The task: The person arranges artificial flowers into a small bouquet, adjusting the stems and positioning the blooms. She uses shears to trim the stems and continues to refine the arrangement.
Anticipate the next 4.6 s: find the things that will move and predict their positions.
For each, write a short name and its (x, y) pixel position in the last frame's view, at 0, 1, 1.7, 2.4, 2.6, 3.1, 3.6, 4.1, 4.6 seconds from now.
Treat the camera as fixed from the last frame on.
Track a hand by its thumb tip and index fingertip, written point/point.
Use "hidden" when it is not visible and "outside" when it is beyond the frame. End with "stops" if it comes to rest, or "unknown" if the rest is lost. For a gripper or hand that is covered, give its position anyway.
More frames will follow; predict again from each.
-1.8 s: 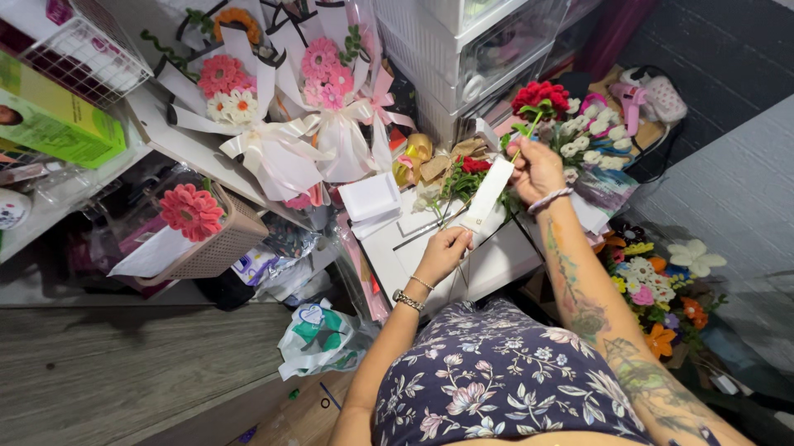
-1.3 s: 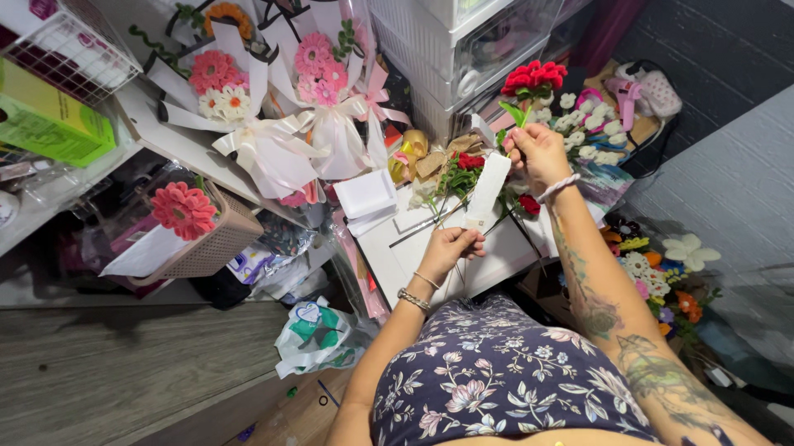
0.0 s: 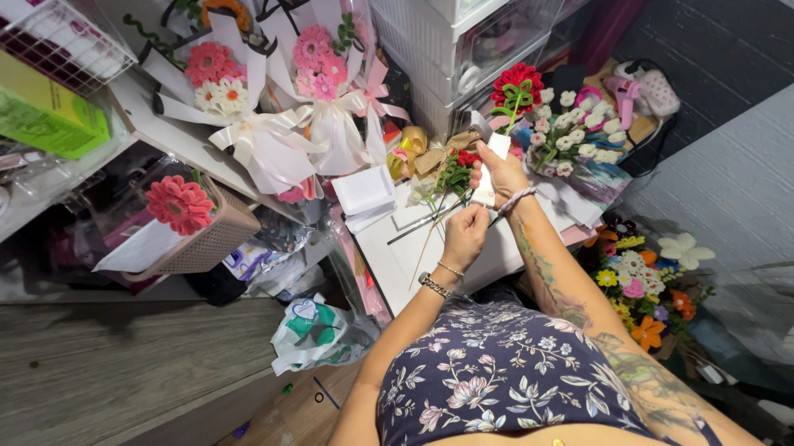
red gerbera with white-wrapped stem: (514, 105) (530, 103) (534, 84) (528, 106) (526, 99) (518, 95) (529, 97) (516, 103) (494, 121)
left hand: (485, 209)/(479, 227) (486, 204)/(488, 215) (484, 221)/(488, 231) (464, 217)/(477, 216) (470, 211)/(471, 195) (473, 210)/(478, 215) (475, 210)/(470, 217) (479, 214)/(471, 219) (483, 224)/(477, 234)
right hand: (480, 144)/(481, 150) (502, 140)/(494, 149) (511, 131)/(502, 138) (516, 137)/(507, 133) (509, 128)/(502, 130) (470, 145)/(485, 131) (478, 140)/(499, 140) (482, 149)/(497, 144) (473, 157)/(482, 153)

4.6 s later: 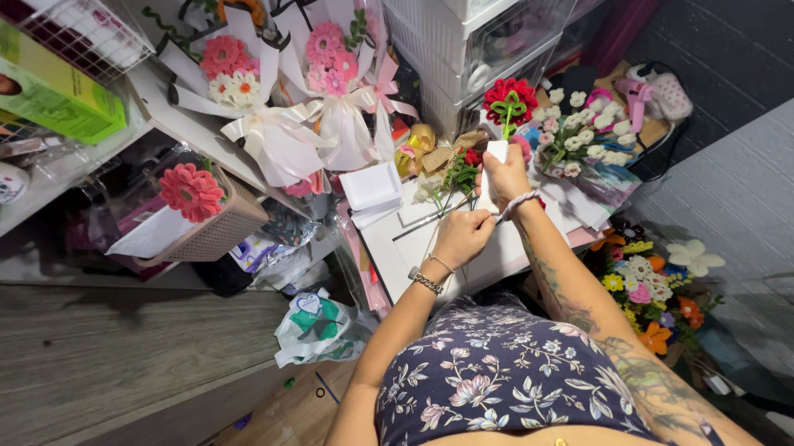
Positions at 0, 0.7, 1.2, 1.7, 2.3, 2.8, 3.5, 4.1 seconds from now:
red gerbera with white-wrapped stem: (509, 116) (521, 105) (511, 120) (523, 112) (487, 117) (478, 127) (350, 177) (380, 187)
left hand: (494, 219)/(487, 229) (487, 208)/(495, 217) (485, 216)/(487, 229) (488, 216)/(489, 230) (471, 106)/(477, 113) (468, 125)/(475, 119) (393, 195)/(382, 185) (398, 215)/(398, 214)
right hand: (485, 153)/(495, 149) (502, 141)/(504, 140) (497, 151)/(498, 155) (505, 147)/(506, 148) (475, 168)/(488, 151) (470, 163)/(473, 142) (435, 199)/(438, 192) (440, 203)/(444, 208)

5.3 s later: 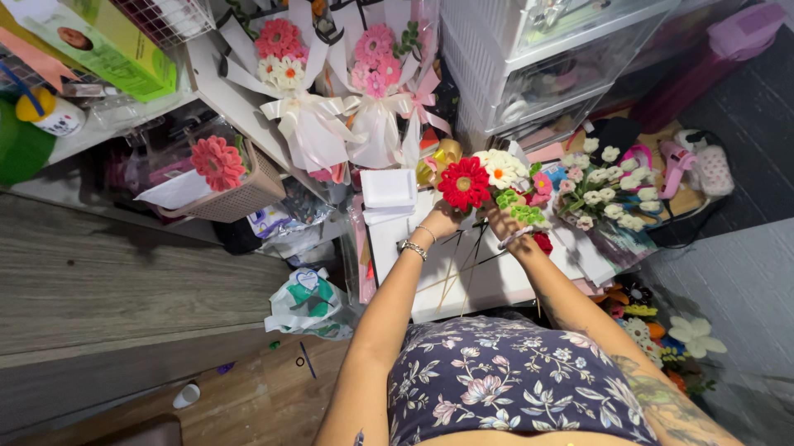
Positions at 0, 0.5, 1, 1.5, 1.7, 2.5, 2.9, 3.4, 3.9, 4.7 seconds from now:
white daisy bunch with green sprig: (506, 176) (509, 172) (522, 163) (508, 171) (507, 174) (507, 178) (504, 181) (509, 175) (500, 170) (504, 178)
left hand: (460, 215)/(466, 213) (476, 213)/(466, 188) (472, 213)/(465, 192) (474, 211)/(469, 197) (471, 212)/(470, 199) (465, 208)/(465, 196) (468, 209)/(472, 196) (470, 207)/(470, 193) (470, 206)/(466, 193) (467, 209)/(463, 195)
right hand: (487, 200)/(491, 184) (494, 198)/(490, 180) (499, 183)/(500, 184) (490, 196)/(493, 189) (486, 197)/(489, 188) (496, 194)/(492, 181) (486, 201)/(484, 191) (491, 202)/(489, 191) (489, 199)/(484, 184) (491, 205)/(484, 199)

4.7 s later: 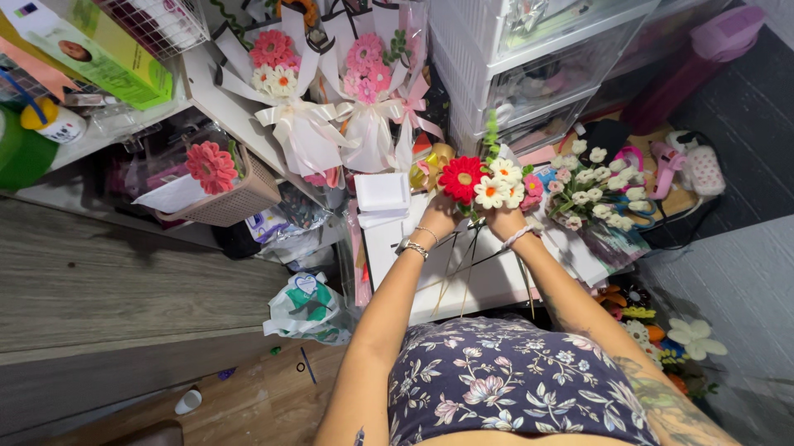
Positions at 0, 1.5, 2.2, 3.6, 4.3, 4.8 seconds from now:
red gerbera with white-wrapped stem: (462, 181) (459, 188) (453, 184) (459, 185) (439, 175) (438, 174)
white daisy bunch with green sprig: (499, 181) (505, 163) (492, 171) (484, 150) (503, 117) (507, 128)
left hand: (464, 212)/(460, 198) (447, 214)/(450, 211) (450, 214)/(450, 209) (458, 215)/(457, 206) (450, 206)/(446, 197) (451, 206)/(446, 197)
right hand: (487, 208)/(480, 202) (485, 189)/(485, 180) (477, 198)/(475, 187) (482, 181)/(478, 168) (487, 161)/(480, 167) (469, 179)/(468, 177)

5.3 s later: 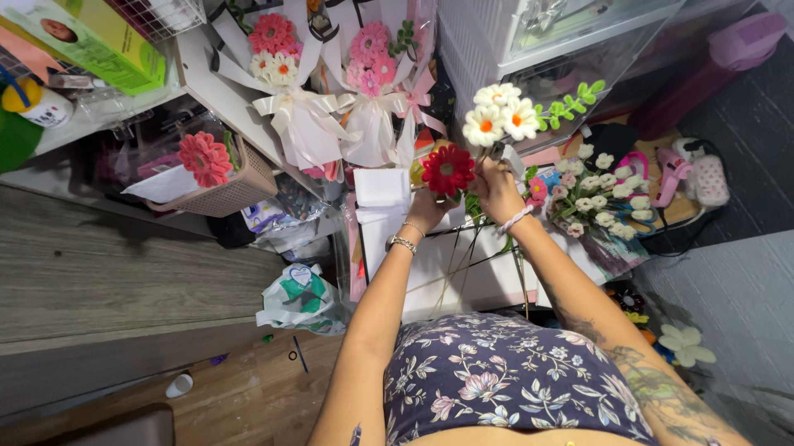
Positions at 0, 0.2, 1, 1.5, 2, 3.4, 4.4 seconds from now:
red gerbera with white-wrapped stem: (447, 172) (446, 173) (450, 173) (472, 178) (489, 177) (513, 191) (533, 178)
white daisy bunch with green sprig: (506, 115) (502, 115) (515, 101) (530, 99) (555, 119) (621, 140) (642, 138)
left hand: (456, 203)/(451, 194) (455, 202)/(450, 193) (459, 203)/(455, 193) (466, 205)/(468, 194) (478, 204)/(482, 189) (482, 232)/(483, 222) (495, 224)/(501, 213)
right hand: (478, 176)/(476, 171) (478, 177)/(473, 170) (482, 168)/(482, 168) (504, 176)/(495, 162) (518, 183)/(514, 164) (530, 201)/(528, 183) (549, 192)/(551, 184)

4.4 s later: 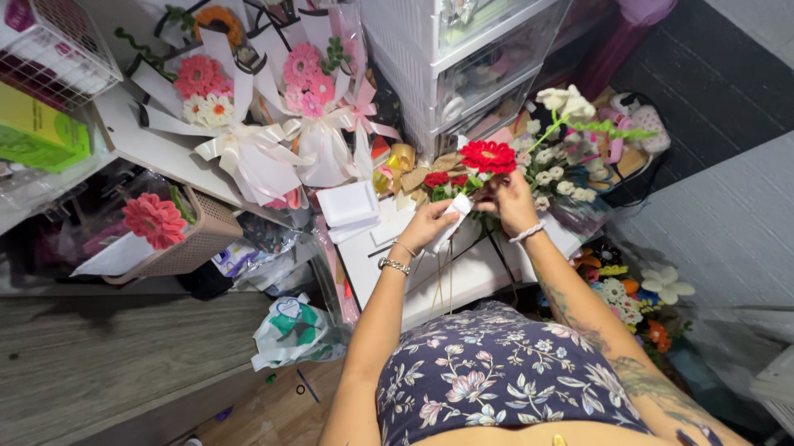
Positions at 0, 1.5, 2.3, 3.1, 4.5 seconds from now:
red gerbera with white-wrapped stem: (481, 167) (477, 168) (463, 169) (457, 159) (460, 153)
white daisy bunch with green sprig: (568, 108) (554, 118) (518, 105) (505, 100) (507, 106)
right hand: (498, 178)/(498, 170) (477, 191)/(477, 185) (471, 186)/(466, 181) (471, 169)/(467, 170) (473, 162)/(468, 160)

